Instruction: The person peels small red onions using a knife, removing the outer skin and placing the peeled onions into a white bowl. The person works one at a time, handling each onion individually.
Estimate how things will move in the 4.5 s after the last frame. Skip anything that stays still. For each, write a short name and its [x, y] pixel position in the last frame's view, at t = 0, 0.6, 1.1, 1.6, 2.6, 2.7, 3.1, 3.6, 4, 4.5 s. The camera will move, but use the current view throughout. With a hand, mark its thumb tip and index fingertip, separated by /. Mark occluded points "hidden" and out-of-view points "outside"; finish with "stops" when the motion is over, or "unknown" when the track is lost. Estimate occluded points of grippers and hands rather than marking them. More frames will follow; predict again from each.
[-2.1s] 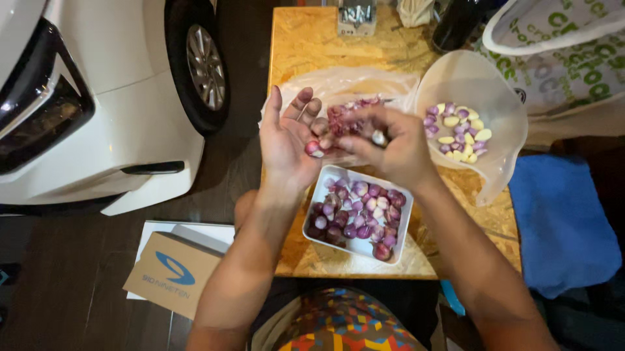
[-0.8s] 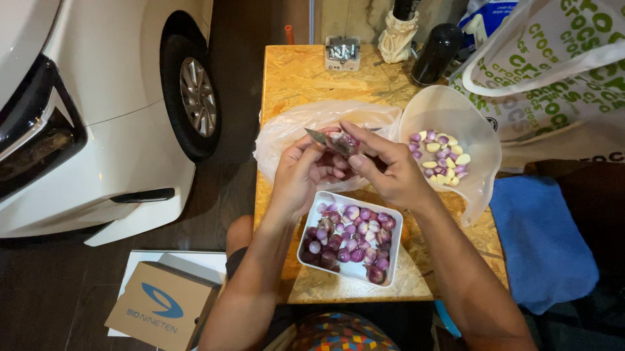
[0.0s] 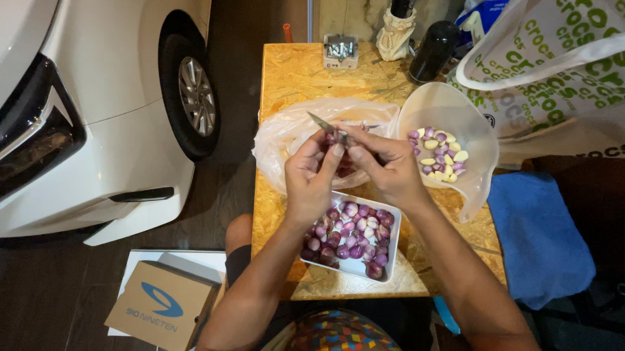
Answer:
small red onion: [336, 137] [332, 136] [332, 142] [330, 140] [320, 138] [320, 135] [320, 133] [323, 130] [328, 136] [330, 139]
left hand: [338, 147]/[342, 129] [330, 147]/[337, 123] [332, 146]/[340, 136] [326, 143]/[335, 137] [305, 135]/[325, 125] [306, 138]/[326, 124] [306, 136]/[327, 127] [310, 136]/[328, 126] [318, 144]/[324, 149] [326, 148]/[338, 142]
right hand: [353, 152]/[344, 128] [366, 144]/[349, 133] [358, 151]/[345, 137] [362, 148]/[348, 135] [358, 144]/[345, 134] [361, 145]/[352, 133] [357, 150]/[350, 139] [347, 158]/[352, 112] [348, 157]/[337, 130] [352, 157]/[340, 134]

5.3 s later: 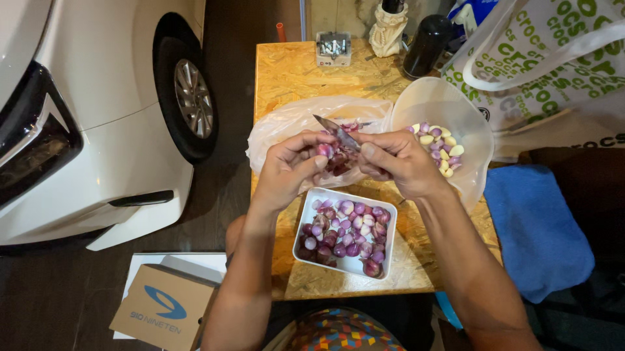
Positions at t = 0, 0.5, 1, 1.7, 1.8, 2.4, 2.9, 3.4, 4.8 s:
small paring knife: [346, 137] [363, 130] [355, 121] [332, 145] [328, 146] [328, 149] [325, 149] [339, 140] [336, 131]
small red onion: [324, 151] [325, 145] [324, 141] stops
left hand: [323, 160]/[330, 141] [323, 156]/[326, 135] [321, 153]/[323, 133] [314, 147]/[322, 134] [313, 147]/[322, 133] [310, 143]/[327, 127] [327, 155]/[336, 130] [321, 153]/[327, 133] [318, 148]/[322, 121]
right hand: [366, 148]/[344, 137] [354, 142]/[348, 130] [356, 132]/[355, 125] [348, 158]/[334, 128] [344, 158]/[331, 131] [346, 162]/[332, 135] [344, 161]/[328, 136] [357, 149]/[339, 137] [353, 146]/[338, 130]

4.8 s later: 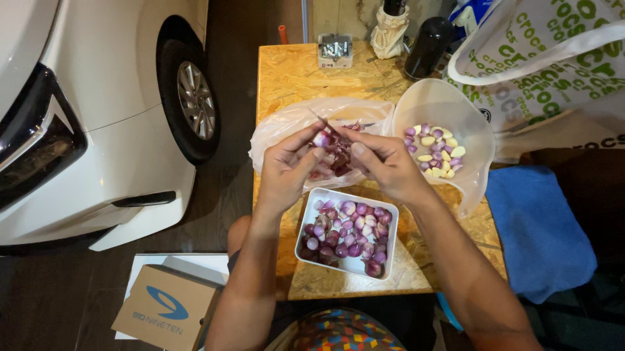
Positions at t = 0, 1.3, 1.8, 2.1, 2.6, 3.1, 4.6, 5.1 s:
small paring knife: [337, 134] [329, 142] [342, 137] [340, 141] [342, 143] [352, 137] [355, 135] [359, 136]
small red onion: [322, 139] [325, 145] [323, 144] [318, 144] [320, 146] [332, 154] stops
left hand: [319, 150]/[323, 123] [326, 155]/[327, 134] [322, 155]/[328, 133] [314, 147]/[321, 131] [317, 148]/[323, 137] [324, 155]/[327, 151] [332, 157]/[329, 135] [331, 157]/[327, 142]
right hand: [354, 148]/[339, 132] [348, 155]/[338, 134] [360, 145]/[343, 135] [357, 149]/[340, 136] [344, 157]/[332, 129] [341, 155]/[335, 144] [346, 148]/[344, 144] [349, 148]/[345, 139]

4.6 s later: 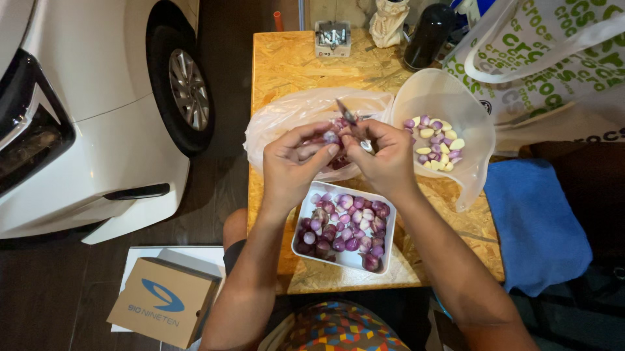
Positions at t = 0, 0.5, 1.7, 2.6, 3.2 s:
small paring knife: [354, 126] [358, 127] [324, 144] [340, 133] [328, 132]
small red onion: [331, 139] [333, 142] [318, 135] [324, 135] [323, 138]
left hand: [331, 148]/[328, 126] [330, 149]/[326, 133] [313, 141]/[317, 130] [320, 147]/[320, 129] [320, 144]/[319, 128]
right hand: [345, 139]/[343, 135] [348, 140]/[344, 130] [343, 160]/[329, 127] [355, 148]/[338, 126] [343, 148]/[332, 123]

